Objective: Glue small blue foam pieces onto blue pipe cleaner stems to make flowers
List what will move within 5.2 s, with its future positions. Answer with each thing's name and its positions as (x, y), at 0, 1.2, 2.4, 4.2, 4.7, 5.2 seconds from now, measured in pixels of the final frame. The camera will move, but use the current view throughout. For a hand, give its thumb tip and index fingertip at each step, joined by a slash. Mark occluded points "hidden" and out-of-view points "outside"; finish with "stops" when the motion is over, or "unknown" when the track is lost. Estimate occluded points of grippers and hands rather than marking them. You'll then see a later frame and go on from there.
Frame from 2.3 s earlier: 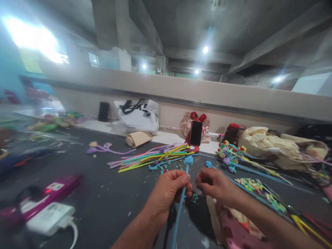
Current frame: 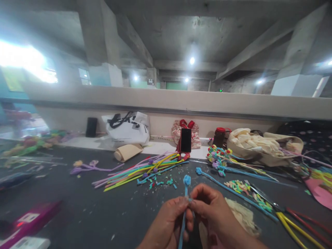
blue pipe cleaner flower stem: (184, 214) (187, 220) (194, 225) (197, 218) (196, 216) (190, 215)
pink hot glue gun: (221, 243) (221, 243) (248, 218) hidden hidden (219, 232)
small blue foam piece: (190, 200) (194, 198) hidden (204, 205) (202, 205) (198, 201)
left hand: (190, 198)/(192, 209) (194, 200)/(196, 207) (202, 205)/(203, 213) (202, 203)/(206, 211) (202, 202)/(205, 211) (196, 199)/(199, 218)
right hand: (189, 204)/(192, 203) (194, 204)/(194, 197) (255, 229)/(244, 223) unknown

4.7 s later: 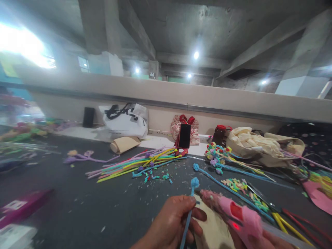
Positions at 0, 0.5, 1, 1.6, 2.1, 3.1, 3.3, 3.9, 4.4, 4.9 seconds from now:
blue pipe cleaner flower stem: (190, 213) (184, 212) (190, 218) (191, 240) (190, 244) (189, 234) (188, 225) (181, 212) (159, 205) (149, 202)
pink hot glue gun: hidden (214, 230) (219, 240) stops
small blue foam piece: (198, 202) (194, 198) (198, 205) (207, 204) hidden hidden hidden hidden hidden hidden
left hand: (197, 199)/(200, 208) (191, 195)/(193, 215) (198, 204)/(200, 231) (200, 233)/(209, 248) (202, 238)/outside (200, 227)/(204, 243) (198, 211)/(203, 225) (186, 194)/(193, 203) (169, 176)/(172, 180) (160, 170)/(163, 172)

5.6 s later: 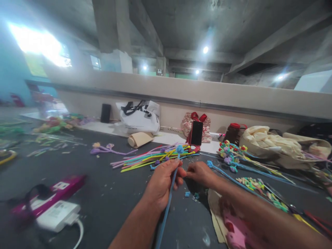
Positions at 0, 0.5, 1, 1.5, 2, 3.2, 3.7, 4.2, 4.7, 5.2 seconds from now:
blue pipe cleaner flower stem: (172, 188) (185, 195) (203, 204) (204, 206) (206, 209) (203, 206) (203, 206) (203, 206) (212, 209) (208, 208)
left hand: (180, 160)/(183, 165) (192, 172)/(195, 177) (210, 187)/(210, 192) (209, 186)/(209, 198) (215, 190)/(212, 202) (209, 185)/(210, 201) (209, 186)/(210, 202) (208, 186)/(209, 199) (219, 193)/(217, 203) (215, 191)/(214, 204)
right hand: (186, 173)/(188, 174) (209, 181)/(206, 183) (216, 193)/(216, 189) (217, 190)/(216, 186) (217, 196)/(217, 198) (223, 187)/(218, 184) (222, 190)/(214, 184) (220, 189)/(215, 187) (217, 193)/(217, 195) (222, 192)/(224, 196)

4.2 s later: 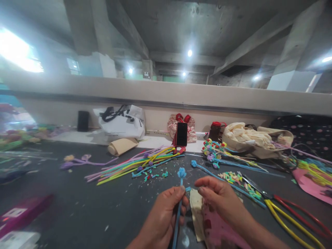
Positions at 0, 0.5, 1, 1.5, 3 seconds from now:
blue pipe cleaner flower stem: (179, 210) (187, 211) (184, 210) (184, 212) (183, 215)
pink hot glue gun: (216, 230) (216, 230) (216, 230) (216, 230) (215, 223)
small blue foam piece: (188, 189) (192, 194) (194, 193) (195, 193) (192, 195)
left hand: (185, 187)/(186, 200) (194, 193)/(193, 204) (191, 192)/(191, 205) (192, 194)/(192, 203) (191, 193)/(192, 198)
right hand: (197, 189)/(194, 187) (192, 194)/(194, 195) (197, 191)/(199, 196) (196, 196)/(197, 192) (228, 230)/(226, 223)

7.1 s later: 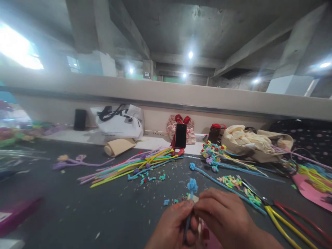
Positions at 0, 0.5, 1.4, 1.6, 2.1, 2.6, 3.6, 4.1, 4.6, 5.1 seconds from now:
blue pipe cleaner flower stem: (189, 217) (190, 230) (193, 246) (193, 246) (193, 246) (192, 223) (176, 203) (175, 205) (170, 203) (190, 212)
small blue foam piece: (195, 203) (208, 193) (205, 214) (205, 214) (205, 215) hidden hidden hidden hidden hidden
left hand: (195, 202)/(195, 224) (202, 213)/(205, 231) (201, 235)/outside (201, 234)/outside (202, 226)/(210, 244) (200, 207)/(204, 227) (179, 185)/(187, 198) (176, 182)/(182, 193) (180, 183)/(183, 189) (192, 195)/(193, 208)
right hand: (201, 213)/(194, 212) (213, 195)/(214, 202) (209, 216)/(210, 222) (209, 215)/(209, 223) (209, 214)/(208, 221) (215, 186)/(207, 185) (183, 188)/(181, 193) (182, 183)/(183, 191) (201, 180)/(206, 189) (208, 176)/(213, 194)

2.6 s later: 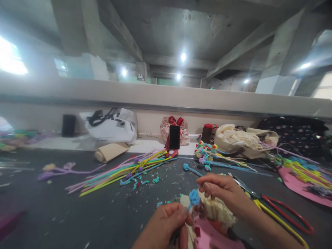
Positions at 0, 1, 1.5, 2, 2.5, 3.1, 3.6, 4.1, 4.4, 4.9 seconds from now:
blue pipe cleaner flower stem: (182, 223) (167, 205) (166, 207) (160, 206) (179, 212) (155, 213) (137, 217) (133, 219) (138, 219) (148, 217)
left hand: (190, 206)/(194, 226) (169, 187)/(178, 199) (167, 184)/(173, 195) (169, 184)/(173, 191) (180, 196)/(183, 208) (167, 187)/(173, 193) (154, 178)/(157, 182) (153, 178)/(153, 181) (159, 180)/(156, 187) (166, 185)/(163, 193)
right hand: (204, 185)/(197, 185) (173, 189)/(172, 195) (172, 185)/(174, 193) (192, 180)/(197, 188) (197, 176)/(203, 193) (189, 182)/(193, 193) (176, 193)/(171, 198) (162, 202)/(160, 205) (173, 195)/(168, 198) (177, 192)/(173, 192)

